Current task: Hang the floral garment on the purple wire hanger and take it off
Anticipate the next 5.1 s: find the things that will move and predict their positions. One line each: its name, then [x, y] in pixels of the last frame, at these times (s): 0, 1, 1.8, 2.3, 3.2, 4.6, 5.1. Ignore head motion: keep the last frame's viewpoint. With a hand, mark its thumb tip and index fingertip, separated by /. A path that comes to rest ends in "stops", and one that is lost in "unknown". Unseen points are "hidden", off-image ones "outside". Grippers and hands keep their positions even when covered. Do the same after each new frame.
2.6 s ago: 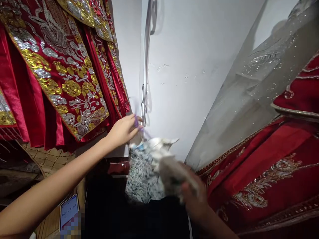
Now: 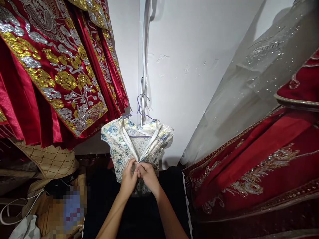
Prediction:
white and blue floral garment: [139, 150] [138, 153] [147, 153] [143, 178] [134, 162] [143, 155] [146, 150]
purple wire hanger: [140, 121] [140, 121] [140, 121] [140, 121] [140, 121] [140, 119] [136, 111]
left hand: [136, 167]/[137, 164] [132, 126]/[134, 125] [130, 155]/[128, 158] [143, 149]/[145, 148] [114, 156]/[107, 159] [114, 131]/[118, 122] [120, 116]/[117, 118]

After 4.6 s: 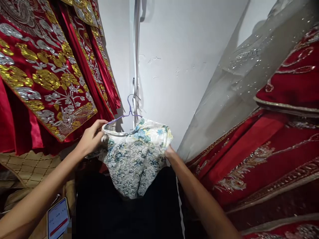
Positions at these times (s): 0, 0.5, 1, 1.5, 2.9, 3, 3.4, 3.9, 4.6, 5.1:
white and blue floral garment: [136, 156] [138, 151] [129, 176] [130, 151] [136, 151] [138, 149] [136, 150] [135, 155] [140, 158] [140, 177]
purple wire hanger: [132, 119] [128, 112] [107, 131] [148, 118] [136, 118] stops
left hand: [106, 132]/[110, 123] [112, 117]/[110, 118] [116, 122]/[121, 124] unknown
right hand: [160, 131]/[156, 130] [184, 107]/[173, 104] [135, 154]/[132, 136] [154, 137]/[161, 117] [133, 169]/[132, 176] [136, 157]/[134, 163] [141, 127]/[138, 131] [141, 133]/[139, 139] [136, 164]/[137, 174] unknown

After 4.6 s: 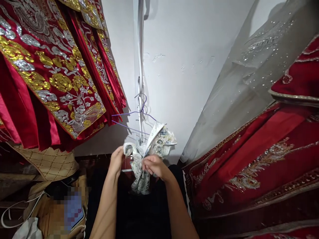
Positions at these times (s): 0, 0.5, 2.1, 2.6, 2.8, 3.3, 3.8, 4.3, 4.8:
white and blue floral garment: [146, 156] [147, 173] [133, 161] [150, 152] [149, 151] [145, 154] [141, 170] [129, 165] [143, 153]
purple wire hanger: [141, 123] [141, 123] [144, 126] [142, 119] [141, 120] [140, 118] [127, 129] [113, 131] [140, 120]
left hand: [128, 149]/[129, 150] [148, 150]/[148, 147] [120, 124]/[123, 122] [117, 122]/[116, 128] [122, 122]/[123, 125] [117, 121]/[121, 118] [135, 136]/[138, 130] [110, 124]/[109, 122] [141, 160]/[142, 158]

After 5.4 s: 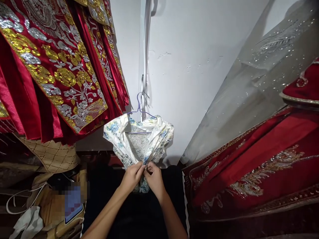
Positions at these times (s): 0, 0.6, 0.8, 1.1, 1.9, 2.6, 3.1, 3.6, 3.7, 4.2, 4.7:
white and blue floral garment: [141, 150] [143, 151] [145, 150] [144, 149] [141, 150] [149, 148] [149, 149] [135, 162] [132, 163] [138, 180] [146, 176]
left hand: [144, 168]/[146, 170] [140, 161]/[141, 162] [135, 127]/[135, 129] [140, 123]/[140, 123] [143, 137]/[143, 139] [142, 140]/[143, 137] [123, 124]/[125, 123] [113, 132]/[113, 133] [110, 138]/[111, 138] [138, 163]/[144, 156] [138, 158]/[137, 166]
right hand: [143, 171]/[146, 173] [144, 172]/[149, 176] [142, 174]/[147, 178] [146, 160]/[146, 159] [152, 117]/[149, 120] [175, 119]/[177, 128] [177, 151]/[180, 153] [158, 159]/[161, 164] [152, 160]/[153, 163] [142, 149]/[138, 165] [146, 152]/[144, 154]

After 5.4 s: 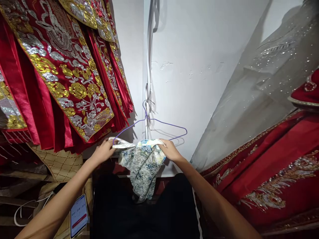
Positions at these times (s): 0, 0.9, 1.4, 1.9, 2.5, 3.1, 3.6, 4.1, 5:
white and blue floral garment: [142, 166] [142, 167] [149, 160] [151, 159] [151, 155] [120, 199] [148, 156] [144, 155] [147, 153]
purple wire hanger: [148, 129] [150, 132] [150, 127] [146, 123] [143, 120] [134, 148] [148, 125] stops
left hand: [117, 149]/[119, 147] [115, 147]/[119, 145] [123, 132]/[128, 129] [121, 126]/[123, 128] [122, 130]/[121, 131] [155, 138]/[156, 135] [136, 152]/[133, 148] [138, 165]/[137, 158] [144, 167]/[144, 163]
right hand: [159, 144]/[160, 148] [160, 147]/[160, 150] [178, 144]/[181, 130] [174, 123]/[172, 133] [195, 120]/[177, 123] [152, 159]/[156, 138] [160, 144]/[163, 123] [150, 158]/[150, 166] [144, 164]/[143, 170]

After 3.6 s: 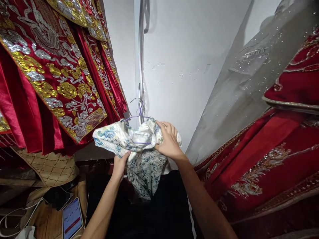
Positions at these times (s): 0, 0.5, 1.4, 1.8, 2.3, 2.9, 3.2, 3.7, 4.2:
white and blue floral garment: [142, 154] [138, 154] [141, 151] [139, 155] [140, 156] [146, 156] [151, 159] [152, 171] [138, 187]
left hand: [130, 151]/[127, 147] [132, 163]/[131, 157] [138, 165]/[138, 161] [146, 169]/[145, 173] [141, 129]/[143, 129] [127, 161]/[125, 163] [131, 152]/[134, 154] [146, 156]/[148, 160] [134, 161]/[142, 159]
right hand: [153, 142]/[156, 122] [144, 157]/[144, 164] [138, 162]/[137, 168] [152, 127]/[149, 131] [145, 138]/[144, 143] [146, 164]/[146, 171] [155, 167]/[156, 173] unknown

